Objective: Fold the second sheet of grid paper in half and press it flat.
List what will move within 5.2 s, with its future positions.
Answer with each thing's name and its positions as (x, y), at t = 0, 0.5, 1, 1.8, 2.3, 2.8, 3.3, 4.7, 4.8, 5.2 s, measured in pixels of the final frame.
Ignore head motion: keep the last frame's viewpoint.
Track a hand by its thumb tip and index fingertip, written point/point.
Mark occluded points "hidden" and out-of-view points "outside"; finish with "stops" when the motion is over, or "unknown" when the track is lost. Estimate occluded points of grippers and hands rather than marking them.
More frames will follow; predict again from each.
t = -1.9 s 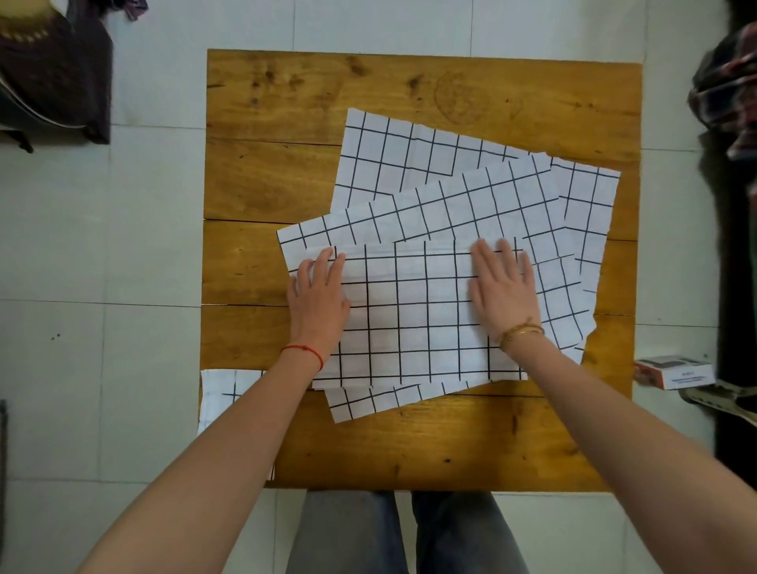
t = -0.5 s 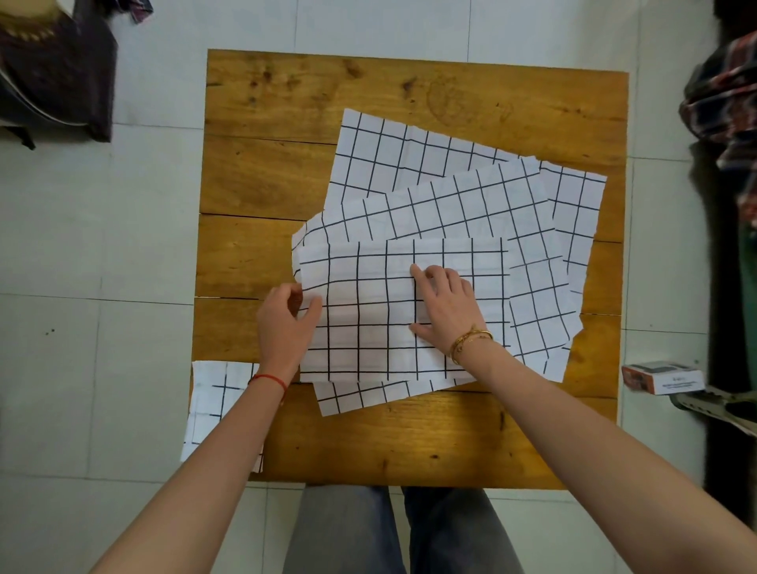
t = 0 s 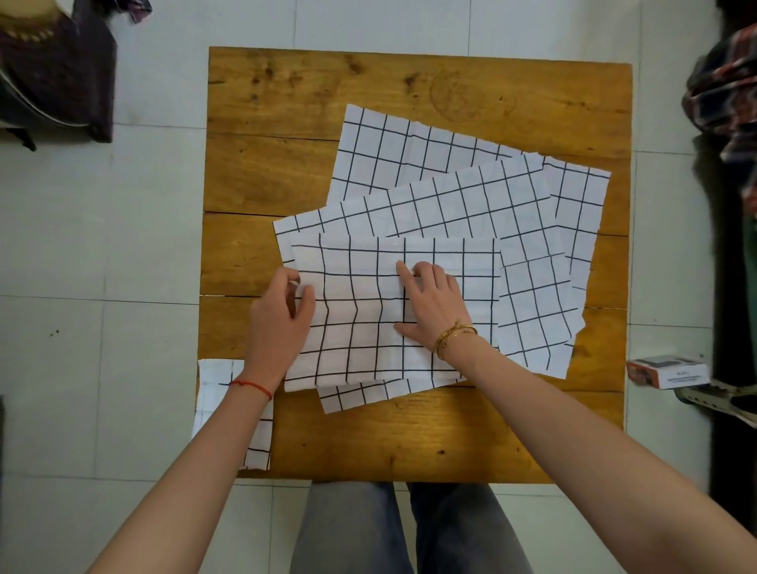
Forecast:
white grid-patterned sheet: (393, 310) (423, 310) (426, 314) (433, 308) (432, 309) (434, 307) (432, 310) (437, 310) (438, 310) (438, 302)
left hand: (313, 283)/(304, 280) (405, 304)/(394, 247) (456, 315)/(450, 262) (394, 292)/(401, 244) (393, 297)/(388, 242) (396, 295)/(390, 241) (383, 356)/(382, 318) (393, 306)/(382, 304) (392, 306)/(380, 298) (384, 310)/(380, 301)
right hand: (395, 326)/(404, 264) (389, 307)/(398, 269) (474, 277)/(472, 299) (474, 257)/(488, 242) (421, 281)/(418, 244) (454, 273)/(452, 238) (435, 289)/(431, 249) (479, 303)/(486, 300) (481, 303)/(488, 296) (488, 300)/(492, 288)

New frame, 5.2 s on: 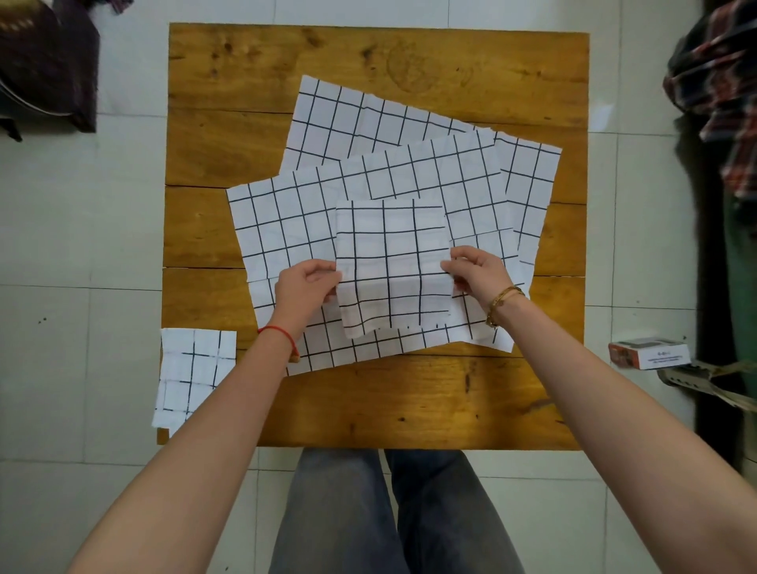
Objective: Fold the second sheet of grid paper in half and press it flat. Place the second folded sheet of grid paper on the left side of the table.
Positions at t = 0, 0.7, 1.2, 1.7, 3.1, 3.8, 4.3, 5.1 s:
white grid-patterned sheet: (393, 267) (396, 289) (391, 289) (395, 290) (392, 288) (374, 302) (307, 364) (275, 376)
left hand: (339, 276)/(336, 268) (335, 263)/(348, 257) (350, 295)/(350, 256) (338, 299)/(349, 259) (335, 355)/(344, 311) (324, 333)/(316, 317) (258, 376)/(253, 360) (215, 390)/(217, 362)
right hand: (442, 265)/(447, 254) (463, 264)/(432, 262) (389, 287)/(375, 256) (439, 298)/(439, 264) (411, 255)/(412, 247) (378, 275)/(384, 285) (328, 363)/(327, 367) (311, 373)/(319, 362)

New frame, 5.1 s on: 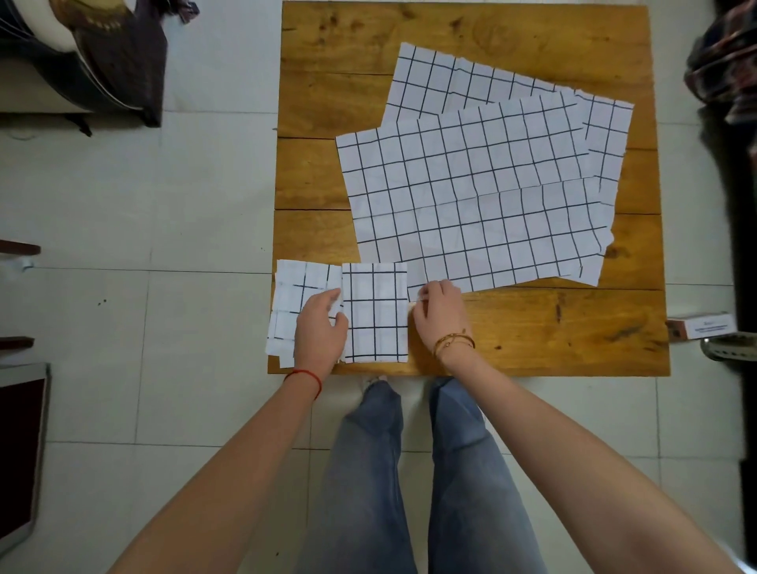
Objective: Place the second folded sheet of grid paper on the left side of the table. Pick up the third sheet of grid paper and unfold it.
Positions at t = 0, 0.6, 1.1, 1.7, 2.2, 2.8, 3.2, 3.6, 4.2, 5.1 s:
white grid-patterned sheet: (471, 199) (495, 168) (513, 143) (519, 136) (571, 118) (681, 76) (743, 38) outside outside (617, 220)
white grid-patterned sheet: (491, 92) (484, 71) (471, 58) (518, 196) stops
left hand: (337, 310)/(336, 287) (393, 299)/(401, 271) (448, 250)/(456, 227) (469, 240)/(476, 223) (557, 162)/(562, 156) outside outside unknown
right hand: (421, 298)/(423, 292) (476, 265)/(477, 236) (480, 261)/(491, 240) (508, 231)/(511, 231) (582, 189)/(574, 146) outside outside outside unknown

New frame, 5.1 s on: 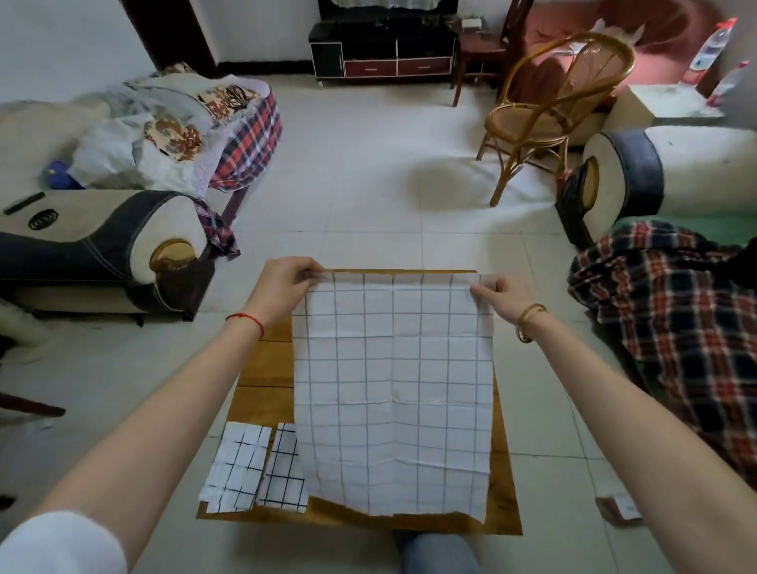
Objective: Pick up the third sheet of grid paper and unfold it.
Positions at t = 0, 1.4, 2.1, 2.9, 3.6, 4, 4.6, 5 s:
white grid-patterned sheet: (393, 396) (384, 357) (387, 385) (385, 389) (391, 352) (392, 353) (391, 357) (393, 359)
left hand: (315, 279)/(323, 273) (327, 367)/(340, 366) (333, 400)/(347, 401) (333, 364)/(329, 368) (339, 330)/(332, 333) (345, 331)/(336, 340) (343, 355)/(329, 333) (348, 361)/(339, 337)
right hand: (471, 286)/(489, 298) (448, 357)/(443, 358) (451, 399)/(445, 390) (433, 355)/(442, 359) (436, 315)/(444, 317) (439, 320)/(446, 317) (399, 334)/(397, 318) (359, 350)/(356, 333)

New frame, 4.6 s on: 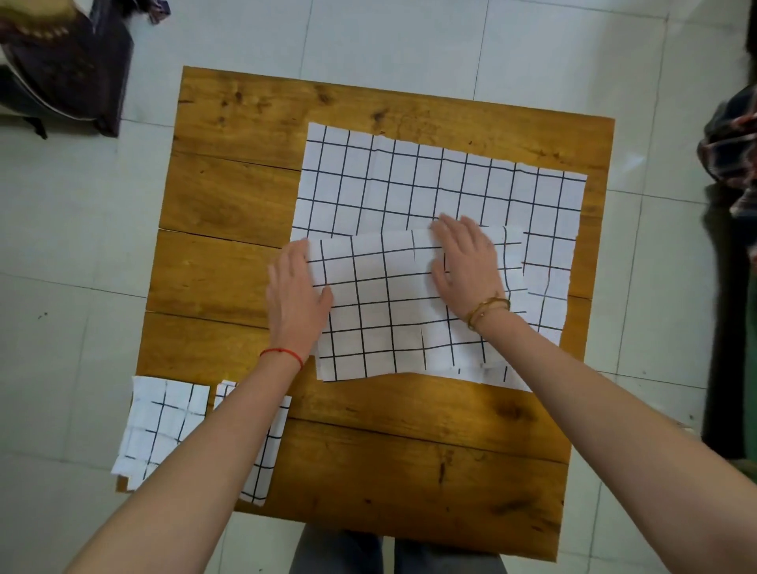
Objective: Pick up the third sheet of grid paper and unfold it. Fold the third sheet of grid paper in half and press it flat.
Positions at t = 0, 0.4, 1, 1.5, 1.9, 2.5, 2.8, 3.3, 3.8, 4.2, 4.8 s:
white grid-patterned sheet: (416, 303) (418, 301) (420, 303) (416, 305) (399, 314) (406, 330) (419, 327) stops
left hand: (328, 285)/(303, 242) (338, 293)/(324, 247) (335, 294)/(322, 251) (326, 315)/(310, 311) (314, 315)/(289, 297) (388, 331)/(380, 279) (438, 344)/(421, 292) (385, 323)/(385, 281) (385, 306)/(389, 256) (382, 306)/(388, 257) (355, 373)/(371, 334)
right hand: (437, 260)/(438, 225) (358, 279)/(356, 242) (498, 260)/(507, 228) (423, 320)/(421, 270) (400, 330)/(405, 279) (397, 337)/(391, 291) (475, 311)/(456, 318) (477, 314)/(484, 320) (406, 297)/(408, 259) (475, 299)/(485, 270) (423, 313)/(421, 273)

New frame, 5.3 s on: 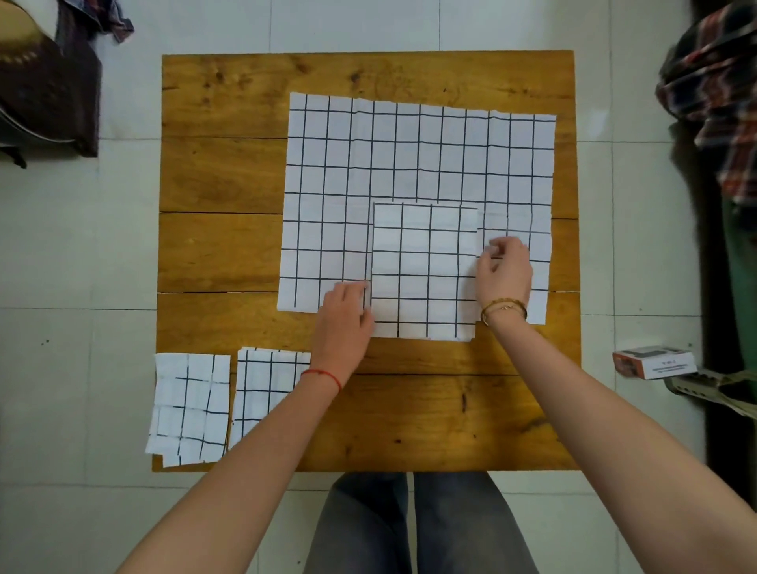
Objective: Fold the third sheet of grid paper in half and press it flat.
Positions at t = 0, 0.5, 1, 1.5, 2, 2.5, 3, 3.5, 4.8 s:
white grid-patterned sheet: (423, 272) (425, 276) (416, 274) (414, 285) (424, 365) (419, 341) (420, 340) (395, 348) (393, 365)
left hand: (367, 304)/(368, 282) (375, 276)/(372, 277) (378, 265)/(372, 253) (396, 285)/(388, 234) (364, 321)/(361, 313) (379, 352)/(381, 306) (371, 354)/(381, 307) (365, 390)/(375, 359) (378, 395)/(380, 396)
right hand: (490, 250)/(489, 242) (471, 271)/(481, 271) (474, 274)/(476, 273) (438, 297)/(441, 287) (446, 323)/(450, 330) (413, 347)/(408, 308) (460, 356)/(458, 318) (415, 387)/(416, 355) (408, 342)/(407, 334)

